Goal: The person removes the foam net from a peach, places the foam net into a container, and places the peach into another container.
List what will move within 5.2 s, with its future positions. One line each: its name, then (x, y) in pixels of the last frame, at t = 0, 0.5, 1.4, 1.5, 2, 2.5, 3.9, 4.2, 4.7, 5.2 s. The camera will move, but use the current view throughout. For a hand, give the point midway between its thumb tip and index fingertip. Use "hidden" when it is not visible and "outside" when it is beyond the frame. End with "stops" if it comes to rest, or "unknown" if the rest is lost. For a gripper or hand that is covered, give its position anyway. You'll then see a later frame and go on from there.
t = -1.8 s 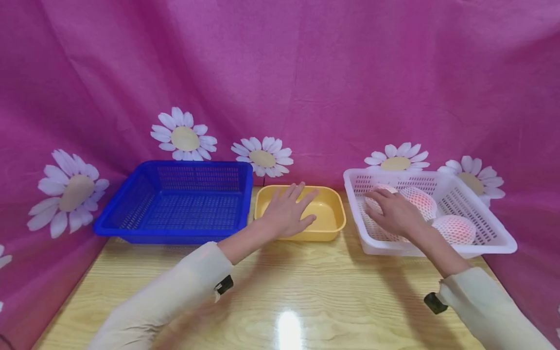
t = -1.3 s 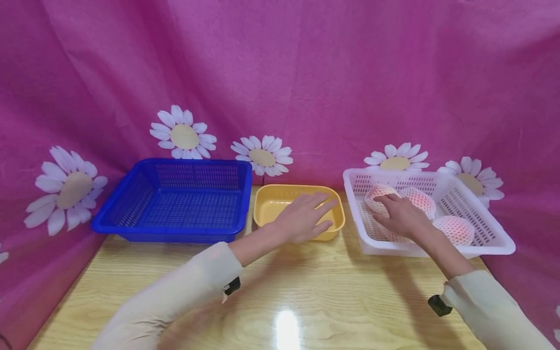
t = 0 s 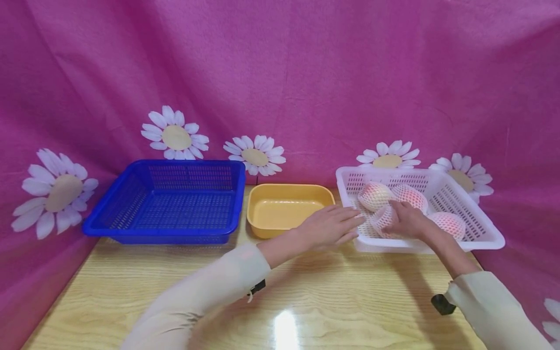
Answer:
pink and yellow peach: (386, 221) (387, 220) (385, 222) (385, 222) (385, 223) (386, 223) (388, 214) (389, 211) (387, 207) (386, 203)
white foam net: (384, 221) (385, 220) (383, 222) (383, 222) (383, 223) (385, 223) (387, 214) (388, 211) (386, 207) (385, 203)
left hand: (361, 224) (368, 227) (369, 232) stops

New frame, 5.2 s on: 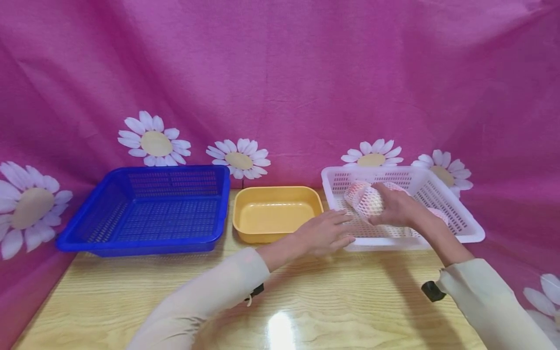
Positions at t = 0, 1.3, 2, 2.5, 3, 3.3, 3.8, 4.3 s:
pink and yellow peach: (371, 202) (352, 200) (336, 200) (324, 204) (311, 212) (307, 217) (303, 231) (299, 243)
white foam net: (370, 202) (351, 200) (335, 200) (323, 204) (310, 212) (306, 218) (302, 231) (298, 243)
left hand: (356, 230) (337, 207) (318, 206) (305, 208) (291, 217) (290, 220) (287, 230) (287, 241)
right hand: (369, 202) (349, 200) (334, 199) (323, 203) (312, 212) (307, 218) (304, 230) (301, 242)

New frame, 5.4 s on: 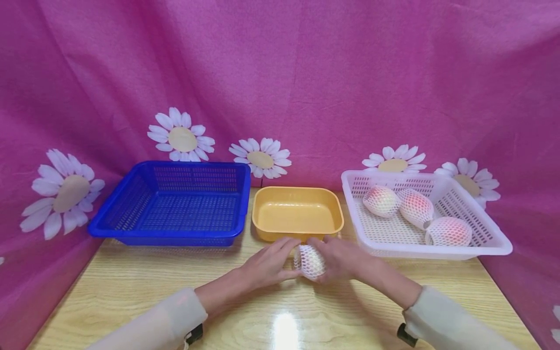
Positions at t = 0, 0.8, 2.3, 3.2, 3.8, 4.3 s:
left hand: (305, 254) (305, 257) (300, 254) (280, 255) (266, 257) (259, 257)
right hand: (314, 260) (310, 255) (329, 254) (342, 257) (352, 261) (360, 266)

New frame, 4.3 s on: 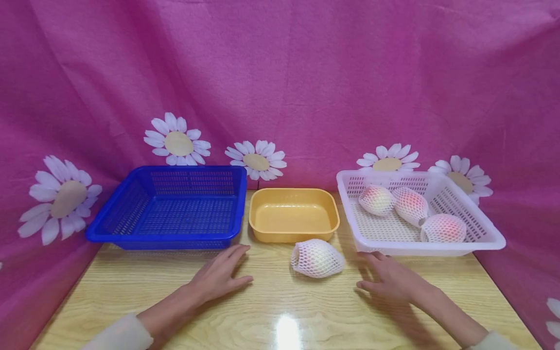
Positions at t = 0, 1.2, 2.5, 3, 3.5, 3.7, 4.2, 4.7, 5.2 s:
pink and yellow peach: (318, 259) (318, 259) (318, 259) (313, 258) (312, 258) (313, 255) (314, 247) (314, 238) (313, 237)
white foam net: (318, 259) (318, 259) (318, 259) (312, 258) (311, 258) (312, 255) (313, 247) (313, 238) (312, 237)
left hand: (256, 258) (268, 256) (287, 255) (294, 255) (292, 251) (292, 249) (293, 241) (295, 235) (301, 234)
right hand: (356, 264) (345, 259) (323, 255) (314, 256) (314, 255) (316, 253) (317, 245) (317, 236) (317, 234)

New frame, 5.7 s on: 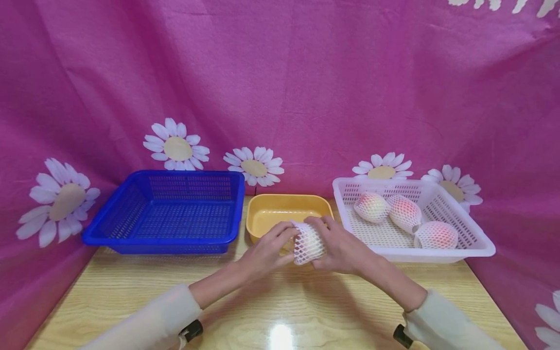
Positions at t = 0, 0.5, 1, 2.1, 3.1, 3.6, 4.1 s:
pink and yellow peach: (309, 243) (306, 242) (298, 242) (275, 225) (255, 215) (249, 213) (244, 212)
white foam net: (309, 243) (306, 242) (302, 242) (292, 222) (283, 206) (282, 209) (282, 225)
left hand: (301, 240) (304, 241) (300, 243) (280, 223) (260, 215) (253, 213) (250, 211)
right hand: (311, 239) (308, 237) (303, 237) (303, 218) (296, 207) (295, 210) (294, 226)

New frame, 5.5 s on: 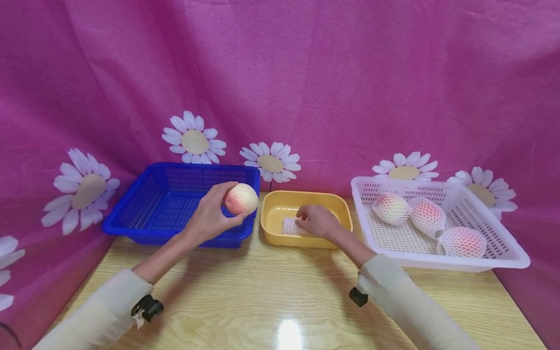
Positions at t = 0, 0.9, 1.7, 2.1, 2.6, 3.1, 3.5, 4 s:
pink and yellow peach: (242, 200) (231, 197) (228, 197) (225, 198) (224, 200) (224, 205) (224, 210) (228, 211)
white foam net: (297, 227) (310, 226) stops
left hand: (247, 200) (238, 197) (234, 196) (233, 197) (231, 198) (231, 203) (232, 208) (236, 210)
right hand: (300, 218) (263, 217) (246, 223) (245, 224) stops

